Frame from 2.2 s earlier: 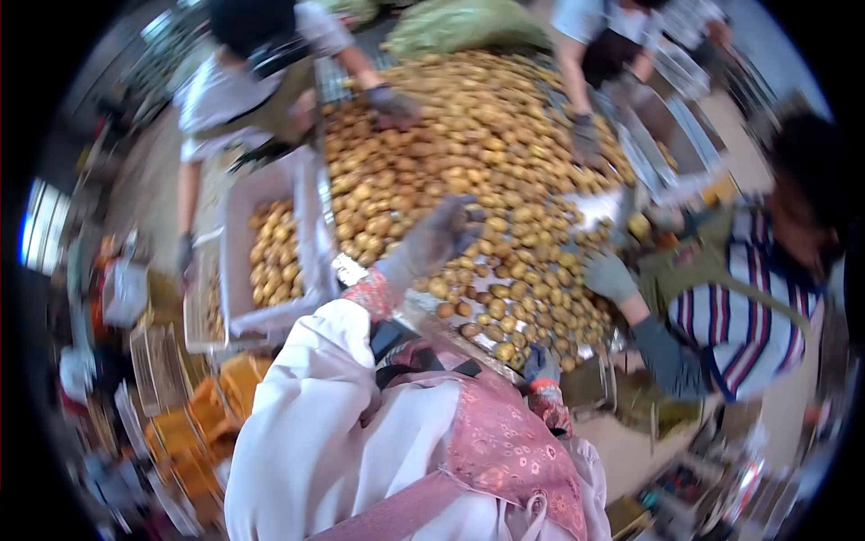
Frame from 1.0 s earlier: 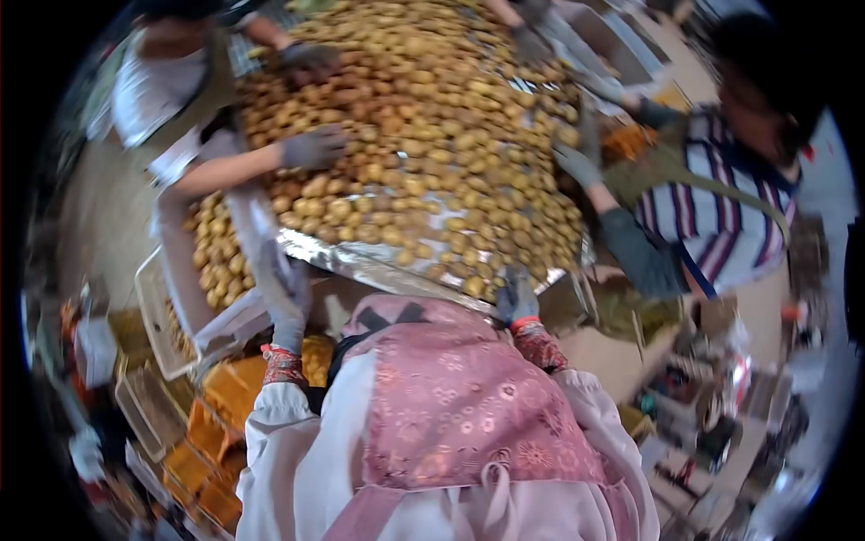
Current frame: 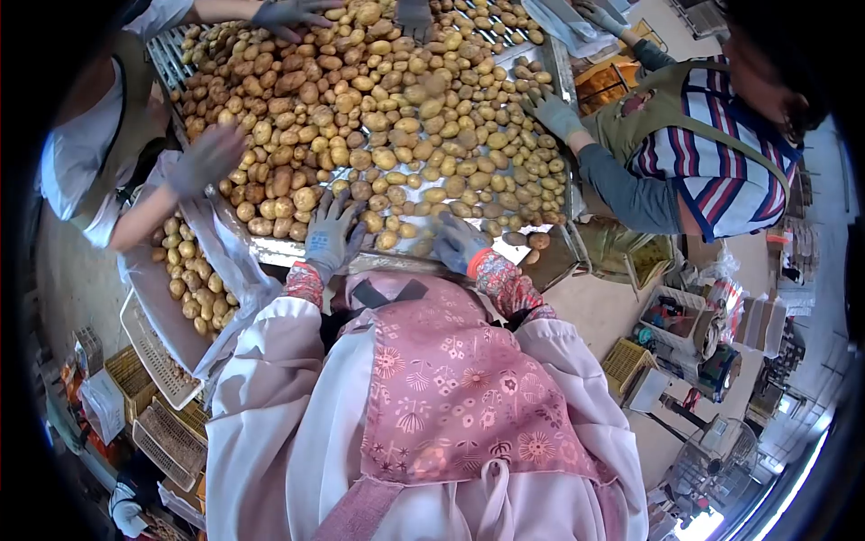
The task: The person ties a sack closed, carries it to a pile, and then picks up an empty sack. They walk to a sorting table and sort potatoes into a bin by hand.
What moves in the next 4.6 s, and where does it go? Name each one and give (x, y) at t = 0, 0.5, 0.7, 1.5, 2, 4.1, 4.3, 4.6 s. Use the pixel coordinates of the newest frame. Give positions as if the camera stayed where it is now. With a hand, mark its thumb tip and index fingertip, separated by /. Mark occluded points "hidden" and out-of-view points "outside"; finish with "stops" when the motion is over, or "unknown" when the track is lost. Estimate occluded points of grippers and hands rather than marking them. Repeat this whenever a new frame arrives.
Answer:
yellow potato: hidden hidden hidden hidden hidden (394, 226) (436, 237) (399, 216)
yellow potato: hidden hidden hidden hidden hidden (525, 250) (485, 215) (413, 192)
left hand: (361, 223)/(361, 198) (381, 212)/(380, 195) (392, 178)/(400, 153) (392, 208)/(396, 206) (398, 199)/(401, 195) (401, 205)/(410, 196) (455, 192)/(463, 197) (398, 176)/(416, 180)
right hand: (449, 238)/(443, 219) (473, 221)/(462, 214) (459, 250)/(445, 232) (510, 237)/(506, 229) (501, 238)/(510, 223) (537, 230)/(523, 234) (495, 216)/(494, 197) (472, 237)/(467, 225)

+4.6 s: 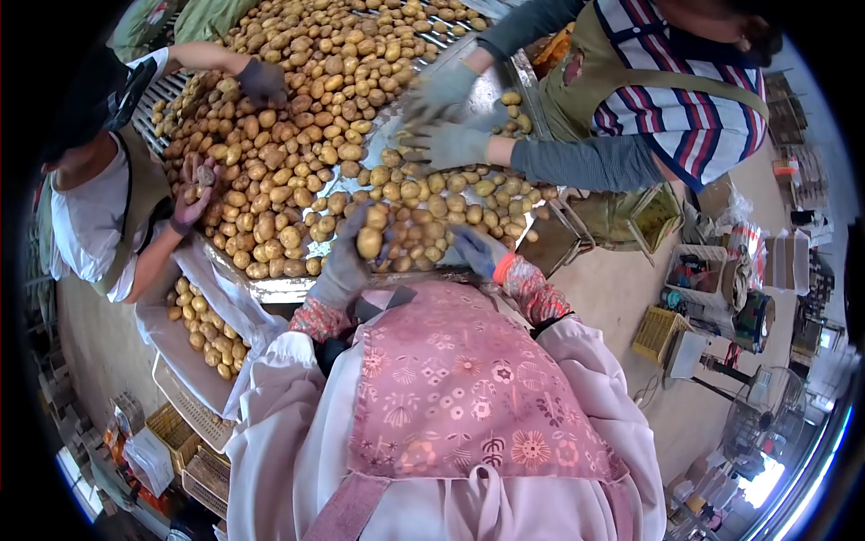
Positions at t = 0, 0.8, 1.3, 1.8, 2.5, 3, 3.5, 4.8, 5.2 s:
yellow potato: (369, 242) (342, 268) (317, 279) (289, 306) hidden hidden hidden hidden hidden
yellow potato: (377, 216) (341, 239) (320, 252) (293, 274) hidden hidden hidden hidden hidden
left hand: (358, 205)/(379, 203) (324, 217)/(349, 224) (301, 237)/(317, 232) (274, 270)/(286, 253) (226, 281)/(216, 269) (425, 235)/(418, 212) (386, 253)/(386, 231) (339, 252)/(337, 235) (340, 251)/(336, 233)
right hand: (455, 243)/(450, 232) (499, 230)/(497, 219) (490, 241)/(487, 218) (484, 246)/(478, 233) (456, 256)/(446, 247) (496, 229)/(504, 207) (466, 219)/(460, 197) (453, 249)/(444, 220) (477, 243)/(490, 228)

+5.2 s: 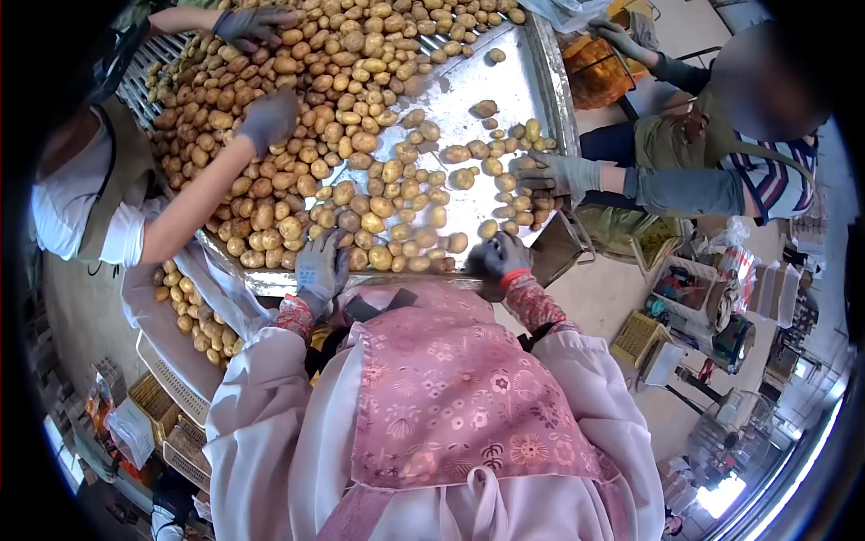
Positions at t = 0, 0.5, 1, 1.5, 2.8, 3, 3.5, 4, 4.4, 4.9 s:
left hand: (344, 248)/(342, 228) (394, 206)/(396, 184) (385, 154)/(357, 107) (468, 240)/(482, 211) (394, 283)/(387, 255) (396, 283)/(387, 254) (400, 285)/(393, 260) (400, 291)/(396, 264) (371, 279)/(376, 251) (365, 217)/(343, 193)
right hand: (485, 248)/(499, 233) (484, 242)/(492, 231) (487, 244)/(497, 231) (491, 244)/(504, 224) (478, 245)/(489, 219) (477, 246)/(488, 219) (473, 248)/(484, 216) (474, 216)/(480, 214) (457, 255)/(449, 229) (498, 225)/(495, 215)

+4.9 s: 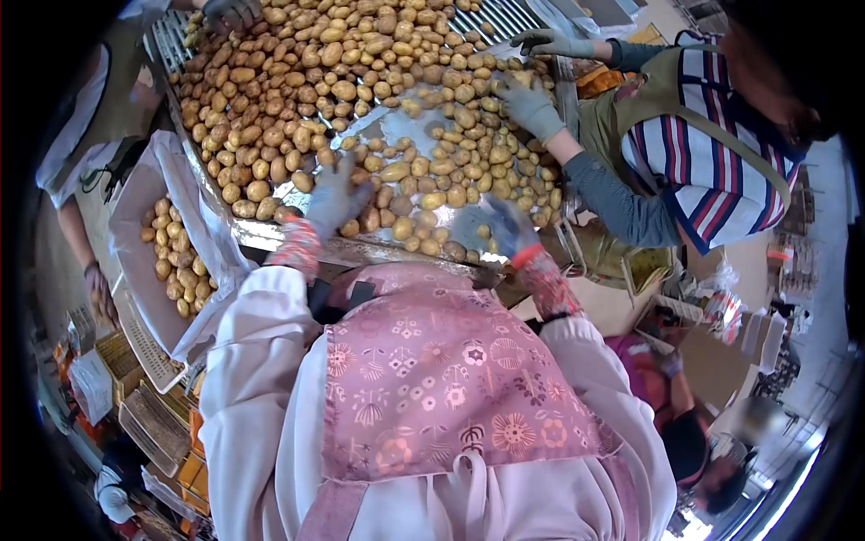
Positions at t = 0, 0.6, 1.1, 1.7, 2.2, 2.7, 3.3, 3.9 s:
yellow potato: hidden hidden hidden hidden hidden hidden (341, 233) (192, 277)
left hand: (363, 181)/(347, 155) (350, 217)/(348, 187) (349, 215)/(347, 192) (347, 215)/(345, 195) (350, 214)/(350, 196) (392, 227)/(398, 216) (358, 237)/(362, 214) (176, 263)/(181, 260)
right hand: (492, 215)/(490, 206) (519, 177)/(519, 168) (475, 243)/(472, 213) (363, 184)/(360, 156) (451, 218)/(460, 204) (440, 232)/(447, 226) (391, 216)/(377, 191) (454, 201)/(450, 187)

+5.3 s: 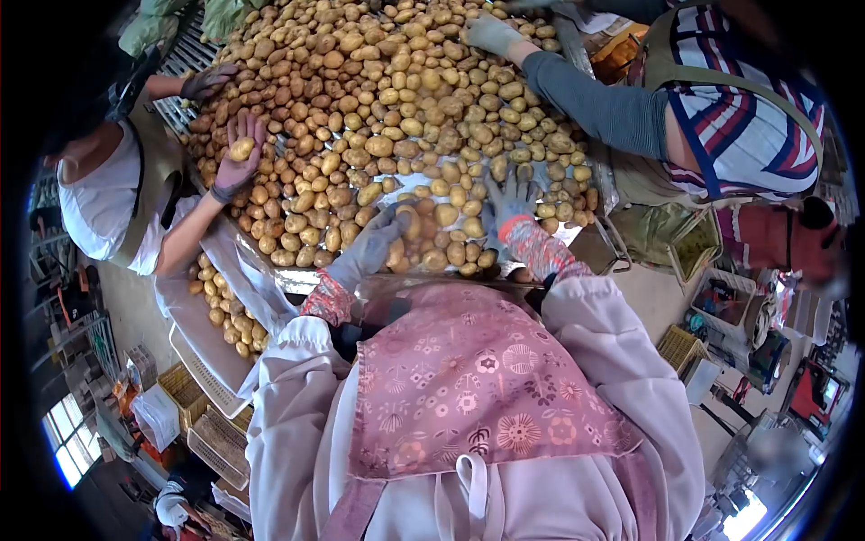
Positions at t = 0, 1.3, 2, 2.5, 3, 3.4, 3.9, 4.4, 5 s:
brownish potato: hidden hidden (422, 155) (314, 254) hidden hidden hidden hidden hidden
left hand: (414, 221)/(415, 204) (246, 296)/(230, 298) (421, 166)/(404, 143) (303, 242)/(304, 234) (267, 282)/(250, 272) (417, 249)/(421, 202) (383, 245)/(378, 225) (371, 251)/(361, 231) (369, 250)/(364, 233)
right hand: (491, 202)/(494, 167) (482, 241)/(469, 223) (509, 264)/(522, 229) (539, 188)/(539, 181) (461, 252)/(458, 218) (542, 264)/(546, 242) (536, 257)/(534, 234) (488, 226)/(496, 193) (506, 240)/(499, 225)

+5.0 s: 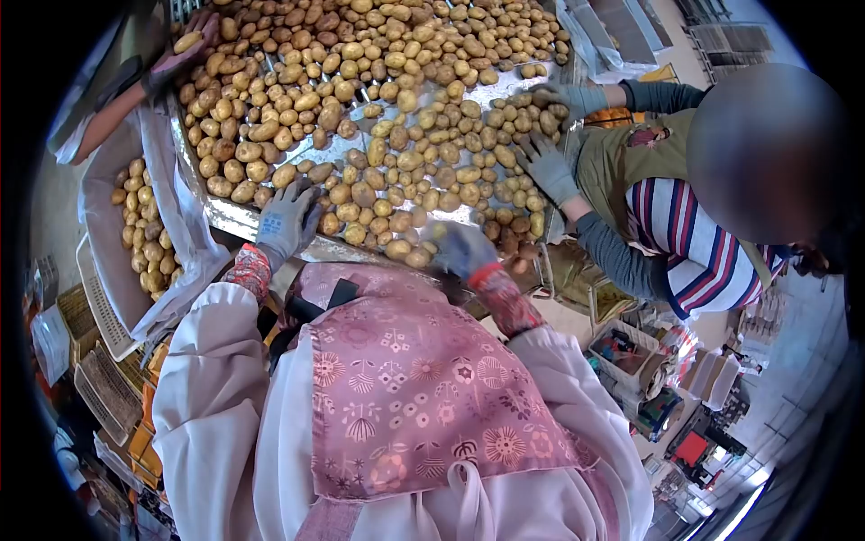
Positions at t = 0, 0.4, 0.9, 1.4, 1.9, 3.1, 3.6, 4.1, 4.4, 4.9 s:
left hand: (316, 205)/(315, 186) (318, 206)/(316, 187) (319, 206)/(321, 185) (318, 210)/(316, 192) (320, 209)/(318, 190) (363, 183)/(352, 143) (324, 203)/(322, 164) (414, 221)/(419, 188) (338, 206)/(346, 185) (329, 210)/(332, 193)
right hand: (453, 237)/(451, 222) (371, 173)/(372, 140) (484, 255)/(488, 237) (423, 256)/(431, 221) (383, 215)/(377, 185) (457, 182)/(498, 174) (482, 271)/(484, 248) (412, 201)/(419, 168) (466, 260)/(472, 233) (464, 163)/(502, 157)

